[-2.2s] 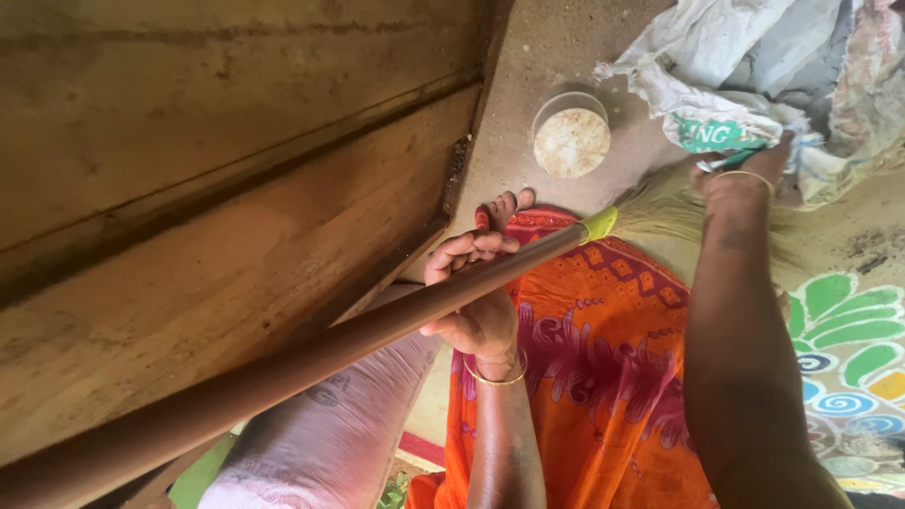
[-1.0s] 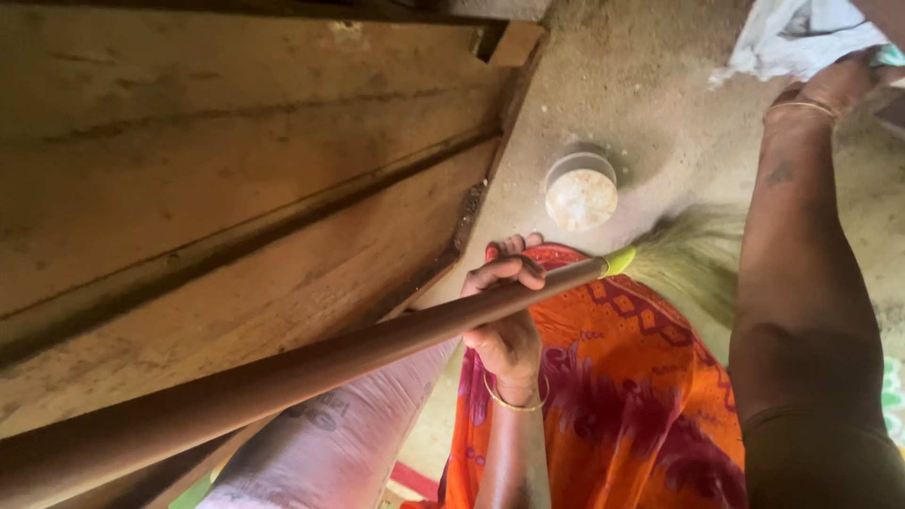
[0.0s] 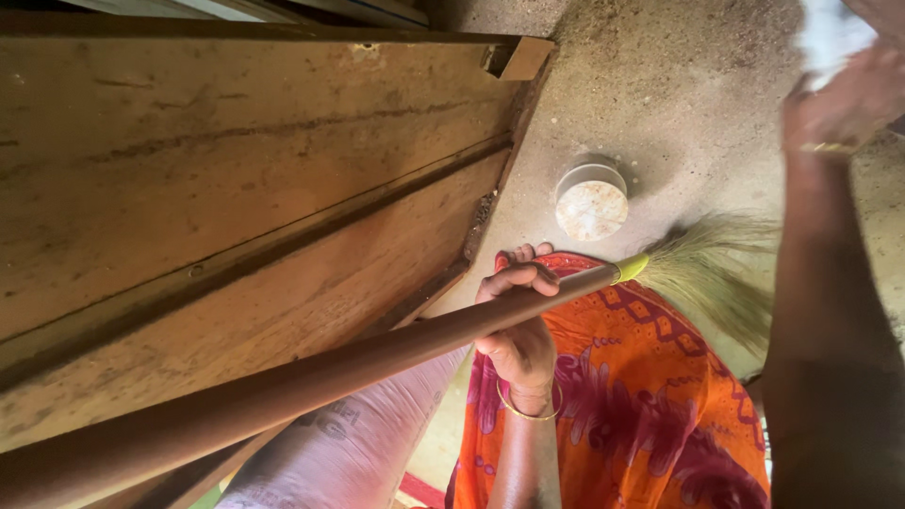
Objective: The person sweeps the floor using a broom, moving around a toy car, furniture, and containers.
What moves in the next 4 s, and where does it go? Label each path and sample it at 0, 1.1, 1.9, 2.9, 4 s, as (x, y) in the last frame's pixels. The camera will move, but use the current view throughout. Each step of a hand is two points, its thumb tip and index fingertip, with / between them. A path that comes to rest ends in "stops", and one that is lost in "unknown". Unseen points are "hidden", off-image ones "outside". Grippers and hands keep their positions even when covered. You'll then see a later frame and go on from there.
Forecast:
grass broom with long brown handle: (509, 308) (504, 308) outside hidden hidden
white woven sack with green print: (837, 35) (881, 145) (892, 130) stops
left hand: (477, 343)/(529, 272) (470, 339)/(518, 273) outside unknown
right hand: (816, 72)/(853, 54) (836, 50)/(898, 31) outside/(818, 485) unknown

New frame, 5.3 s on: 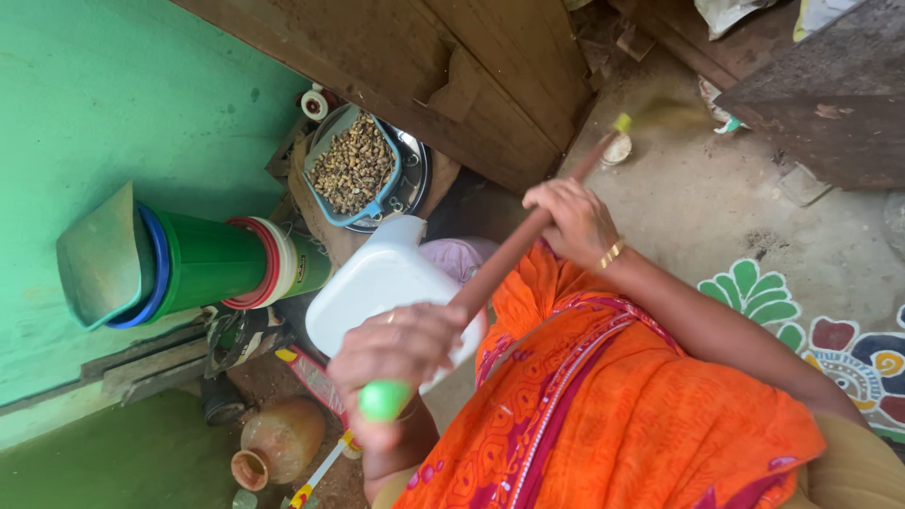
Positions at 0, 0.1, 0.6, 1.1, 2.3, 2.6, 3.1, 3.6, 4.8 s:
grass broom with long brown handle: (573, 181) (556, 160) (577, 251) (603, 179) (660, 111) (691, 84) (723, 141) (728, 144) (788, 140)
left hand: (381, 449)/(437, 374) (439, 385)/(464, 329) (478, 284)/(485, 272) (542, 317)/(533, 285) (661, 252)/(640, 193) (673, 284)/(646, 223) (636, 237)/(627, 202) (649, 198)/(639, 170) (655, 248)/(652, 218)
right hand: (542, 221)/(535, 203) (536, 205)/(528, 189) (562, 265)/(559, 253) (578, 214)/(577, 203) (616, 156)/(618, 144) (631, 148)/(629, 137) (653, 181)/(646, 178) (657, 182)/(654, 172) (700, 179)/(694, 174)

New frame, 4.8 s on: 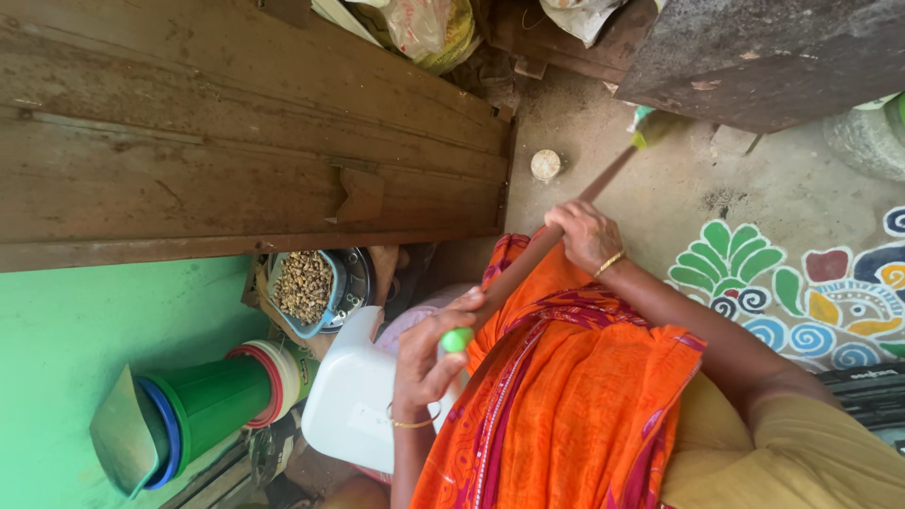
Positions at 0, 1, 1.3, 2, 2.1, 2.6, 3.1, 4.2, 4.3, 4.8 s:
grass broom with long brown handle: (587, 195) (587, 188) (594, 227) (604, 187) (608, 200) (577, 224) (621, 227) (644, 240) (633, 236) (622, 219)
left hand: (464, 355)/(470, 320) (465, 329)/(469, 299) (451, 334)/(457, 303) (503, 298)/(505, 269) (500, 290)/(504, 264) (387, 376)/(394, 336) (494, 305)/(492, 280) (469, 331)/(473, 301) (445, 354)/(449, 319) (478, 330)/(479, 301)
right hand: (563, 223)/(552, 222) (566, 210)/(547, 215) (560, 240)/(553, 244) (581, 206)/(575, 210) (585, 214)/(575, 217) (538, 253)/(525, 251) (596, 241)/(584, 240) (613, 256)/(591, 253) (597, 253)/(575, 255) (590, 233)/(574, 240)

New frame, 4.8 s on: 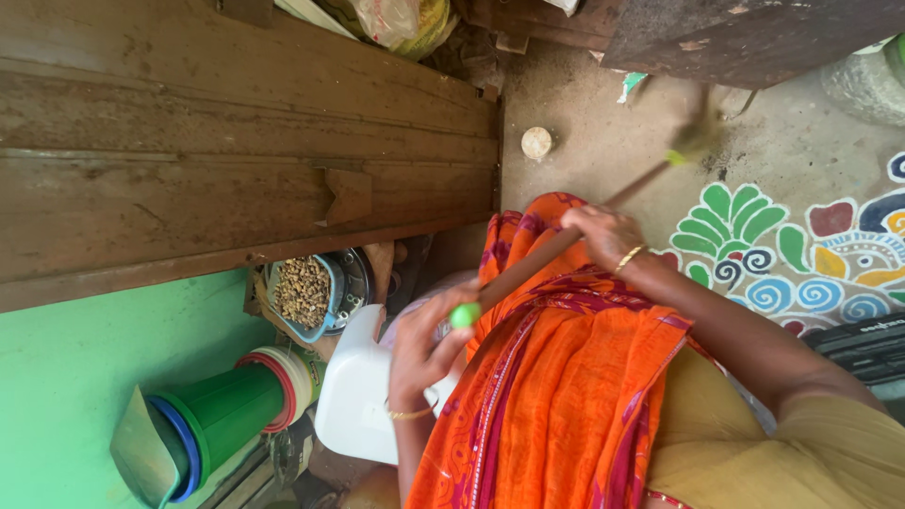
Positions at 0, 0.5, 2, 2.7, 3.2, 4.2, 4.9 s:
grass broom with long brown handle: (614, 202) (615, 211) (643, 180) (656, 188) (676, 213) (674, 215) (646, 225)
left hand: (473, 333)/(472, 302) (425, 370)/(427, 333) (531, 308)/(529, 272) (549, 305)/(548, 267) (514, 326)/(516, 292) (514, 313)/(517, 280) (480, 324)/(484, 289)
right hand: (584, 216)/(568, 225) (575, 228)/(558, 237) (623, 200)/(614, 204) (637, 208)/(624, 206) (642, 232)/(626, 230) (638, 233)/(624, 231) (623, 242)/(598, 237)

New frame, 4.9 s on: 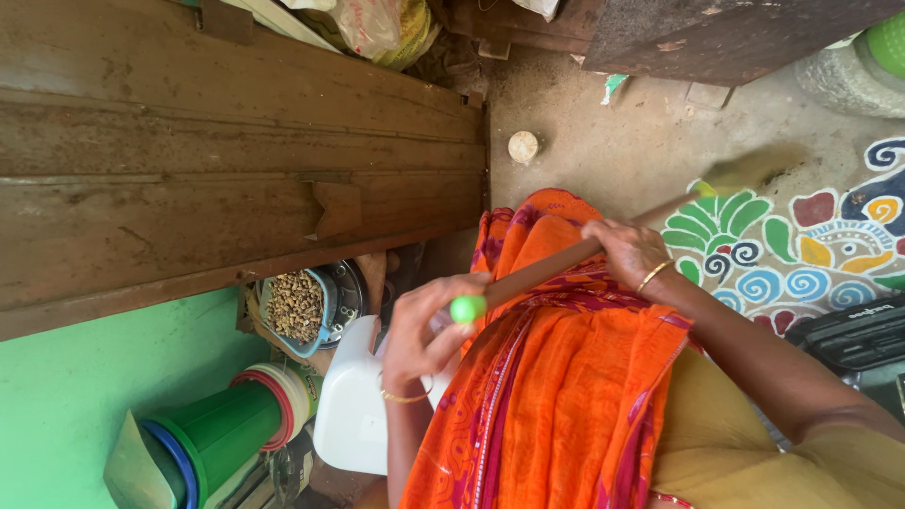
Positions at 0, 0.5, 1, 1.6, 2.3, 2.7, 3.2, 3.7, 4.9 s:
grass broom with long brown handle: (636, 222) (579, 232) (640, 200) (637, 193) (632, 195) (631, 200) (627, 198) (632, 199) (436, 214)
left hand: (477, 330)/(479, 294) (512, 347)/(506, 303) outside outside outside outside outside outside (495, 424)/(491, 378)
right hand: (614, 239)/(589, 236) (584, 236)/(571, 227) (628, 209)/(627, 195) (627, 207)/(625, 192) (622, 212)/(620, 196) (618, 214)/(616, 199) (619, 214)/(618, 200) (620, 213)/(619, 196) (464, 237)/(457, 228)

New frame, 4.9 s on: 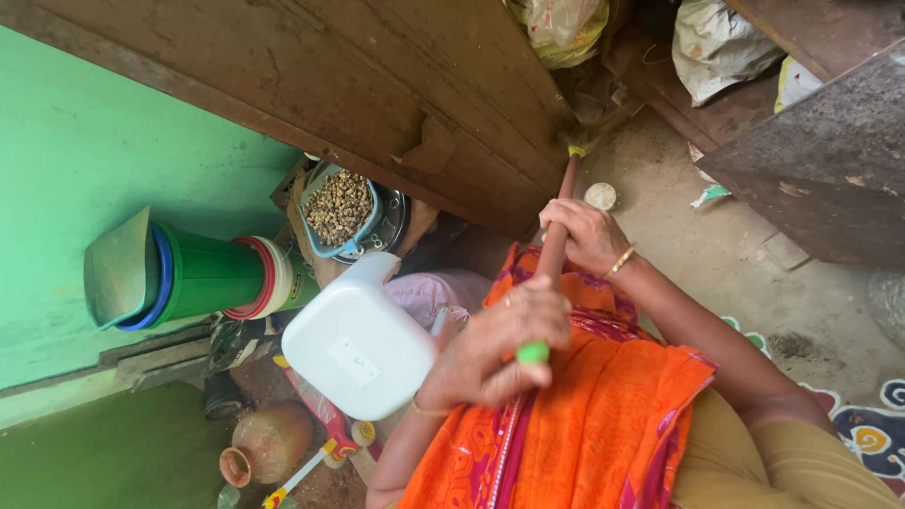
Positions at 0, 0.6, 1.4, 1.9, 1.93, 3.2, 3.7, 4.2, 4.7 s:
grass broom with long brown handle: (566, 195) (597, 214) (611, 219) (611, 258) (611, 260) (605, 305) (661, 407) outside (718, 500)
left hand: (550, 387)/(561, 349) (528, 388)/(529, 351) (529, 384)/(520, 337) (548, 300)/(543, 279) (540, 303)/(536, 282) (467, 373)/(464, 345) (562, 457)/(574, 428) outside outside
right hand: (551, 232)/(552, 221) (565, 243)/(565, 236) (572, 241)/(570, 236) (585, 260)/(585, 252) (583, 266)/(585, 257) (571, 304)/(567, 298) (627, 384)/(622, 382) (676, 460)/(673, 459) (673, 450)/(666, 449)

